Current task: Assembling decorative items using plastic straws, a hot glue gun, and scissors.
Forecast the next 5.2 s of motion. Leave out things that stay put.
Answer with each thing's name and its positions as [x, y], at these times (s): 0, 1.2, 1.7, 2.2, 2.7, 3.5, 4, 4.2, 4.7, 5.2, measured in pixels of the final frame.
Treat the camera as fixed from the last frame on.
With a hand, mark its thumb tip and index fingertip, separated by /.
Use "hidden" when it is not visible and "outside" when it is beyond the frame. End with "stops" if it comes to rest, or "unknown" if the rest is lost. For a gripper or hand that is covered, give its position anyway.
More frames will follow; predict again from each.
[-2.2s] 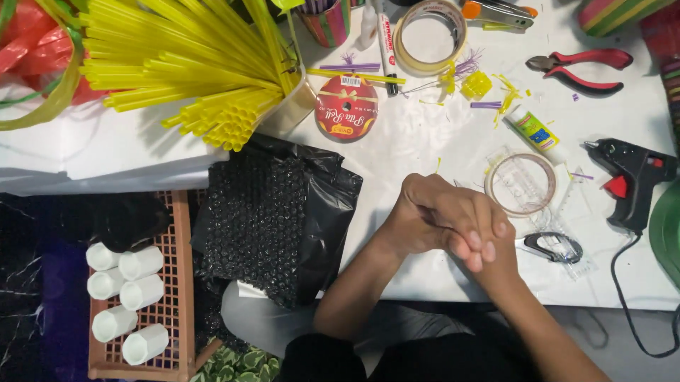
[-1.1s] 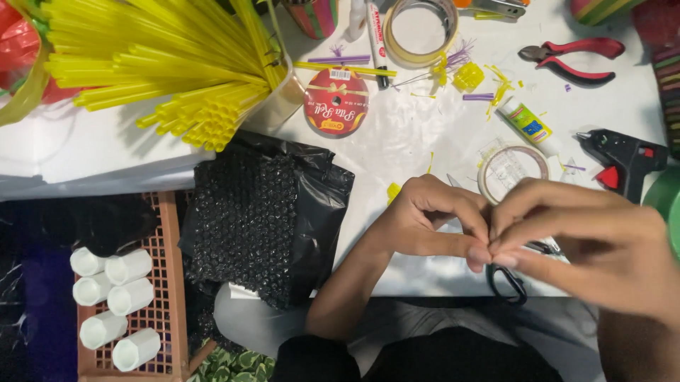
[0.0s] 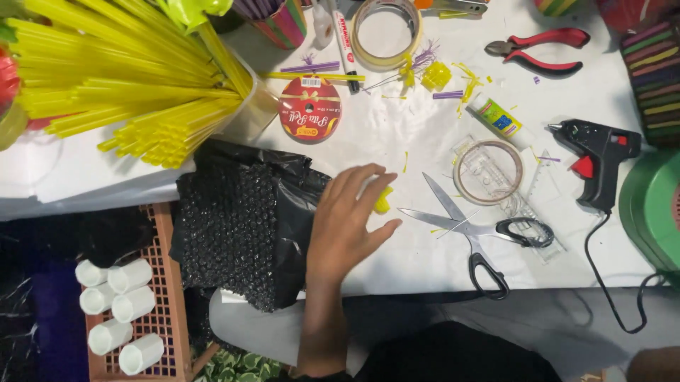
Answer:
yellow woven straw flower: [381, 199] [438, 224] [453, 261] [431, 237] [393, 122] [382, 121] [375, 118] [380, 121] [400, 123] [412, 123]
glue stick: [497, 119] [497, 119] [497, 119] [497, 119] [497, 119] [481, 67] [482, 77] stops
short purple straw piece: [447, 94] [447, 94] [447, 94] [447, 94] [447, 94] [447, 94] [438, 101] [418, 175] [438, 181] [461, 188]
left hand: [393, 222]/[392, 177] [437, 239]/[431, 226] [450, 264]/[447, 254] [425, 243]/[424, 230] [392, 132]/[387, 117] [380, 134]/[372, 116] [377, 132]/[364, 113] [375, 124]/[370, 115] [394, 126]/[398, 119] [440, 178]/[436, 155]

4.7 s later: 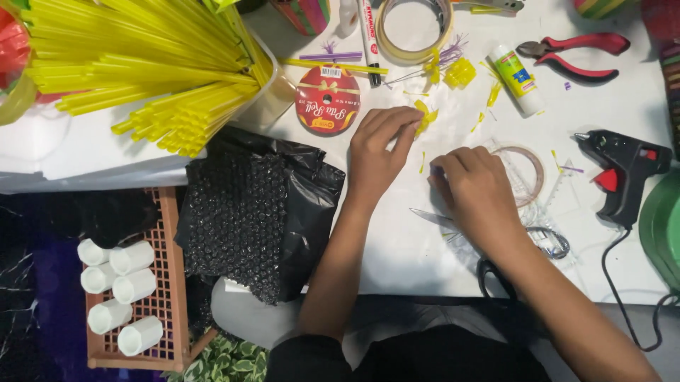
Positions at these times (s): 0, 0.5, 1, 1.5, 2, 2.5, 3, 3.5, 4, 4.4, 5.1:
short purple straw piece: [461, 181] [486, 190] [498, 208] [501, 217] [508, 188] [486, 192] [498, 185] [483, 170] [494, 185] [494, 186] [489, 181]
left hand: [417, 120]/[422, 113] [465, 178]/[463, 154] [485, 211]/[493, 197] [488, 221]/[497, 205] [497, 202]/[501, 190] [485, 193]/[492, 185] [488, 193]/[496, 179] [478, 178]/[484, 165] [491, 195]/[491, 178] [488, 195]/[486, 169] [483, 180]/[490, 176]
right hand: [435, 175]/[438, 162] [489, 192]/[502, 183] [486, 212]/[505, 199] [490, 221]/[512, 207] [508, 193]/[510, 184] [503, 189]/[508, 185] [504, 176]/[513, 185] [495, 199]/[484, 177] [498, 185]/[506, 179] [501, 189]/[503, 183] [496, 179]/[494, 177]

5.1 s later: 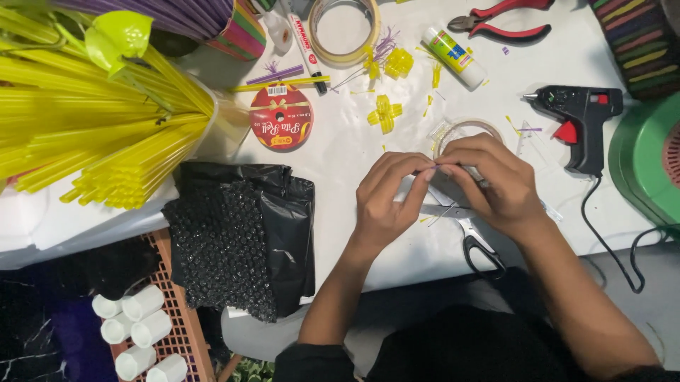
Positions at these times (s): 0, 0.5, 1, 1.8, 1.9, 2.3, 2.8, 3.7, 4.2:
left hand: [429, 166]/[433, 161] [432, 166]/[436, 160] [430, 169]/[436, 165] [429, 172]/[433, 169] [428, 173]/[433, 170] [433, 175]/[439, 172] [430, 183]/[440, 164] [431, 175]/[434, 157] [428, 171]/[430, 161]
right hand: [443, 162]/[441, 161] [441, 163]/[442, 162] [435, 164]/[436, 164] [430, 169]/[435, 173] [431, 168]/[434, 172] [435, 168]/[435, 179] [440, 163]/[443, 178] [452, 156]/[447, 152] [447, 162]/[448, 153]

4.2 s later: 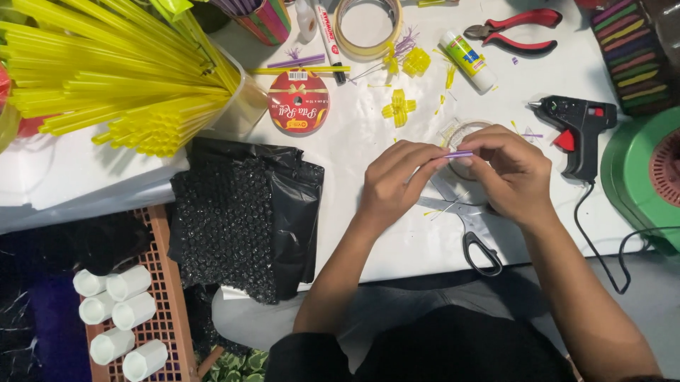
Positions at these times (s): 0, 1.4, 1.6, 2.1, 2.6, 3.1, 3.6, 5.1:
short purple straw piece: [459, 155] [440, 150] [441, 149] [439, 153] hidden hidden hidden [436, 134]
left hand: [444, 159]/[448, 149] [430, 152]/[434, 148] [430, 154]/[433, 152] [433, 154]/[436, 151] [437, 156]/[440, 154] [431, 147]/[435, 138] [421, 143]/[425, 137] [426, 145]/[429, 144]
right hand: [459, 156]/[461, 148] [446, 148]/[443, 149] [452, 143]/[442, 147] [441, 150]/[439, 158] [445, 147]/[444, 153] [436, 136]/[436, 137] [439, 126]/[430, 126] [441, 131]/[441, 128]

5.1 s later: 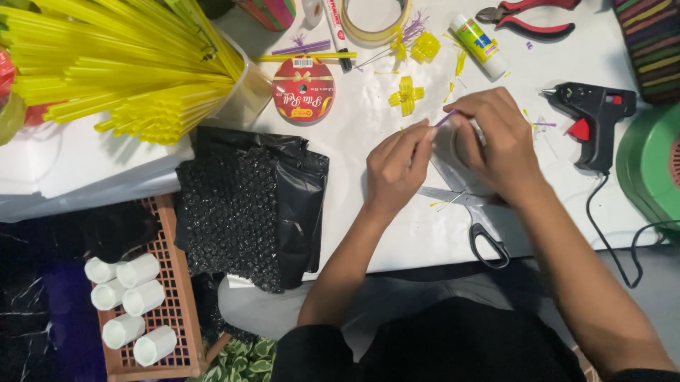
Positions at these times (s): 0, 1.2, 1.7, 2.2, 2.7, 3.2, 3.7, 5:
short purple straw piece: [445, 119] [446, 140] [445, 146] [449, 136] [443, 131] [446, 131] [453, 139] [447, 142]
left hand: [434, 130]/[437, 129] [427, 147]/[432, 156] [446, 149]/[443, 151] [441, 140]/[443, 140] [441, 140]/[447, 124] [437, 137]/[447, 125] [444, 145]/[452, 135] [443, 141]/[443, 145]
right hand: [450, 116]/[450, 113] [519, 110]/[515, 99] [457, 137]/[458, 137] [452, 134]/[460, 134] [448, 126]/[447, 131] [459, 138]/[451, 132] [457, 144]/[455, 134] [453, 148]/[452, 146]

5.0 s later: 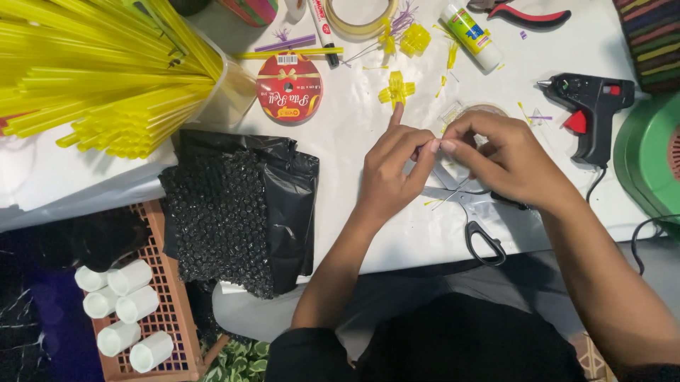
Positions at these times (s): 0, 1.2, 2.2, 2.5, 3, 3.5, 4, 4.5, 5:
short purple straw piece: [439, 141] [441, 139] [437, 143] [439, 140] [433, 142] [438, 143] [425, 148] [419, 144] hidden
right hand: [445, 147]/[444, 144] [448, 137]/[439, 142] [441, 135]/[441, 143] [440, 135]/[436, 139] [439, 134]/[436, 141] [453, 133]/[444, 137] [443, 136]/[445, 153] stops

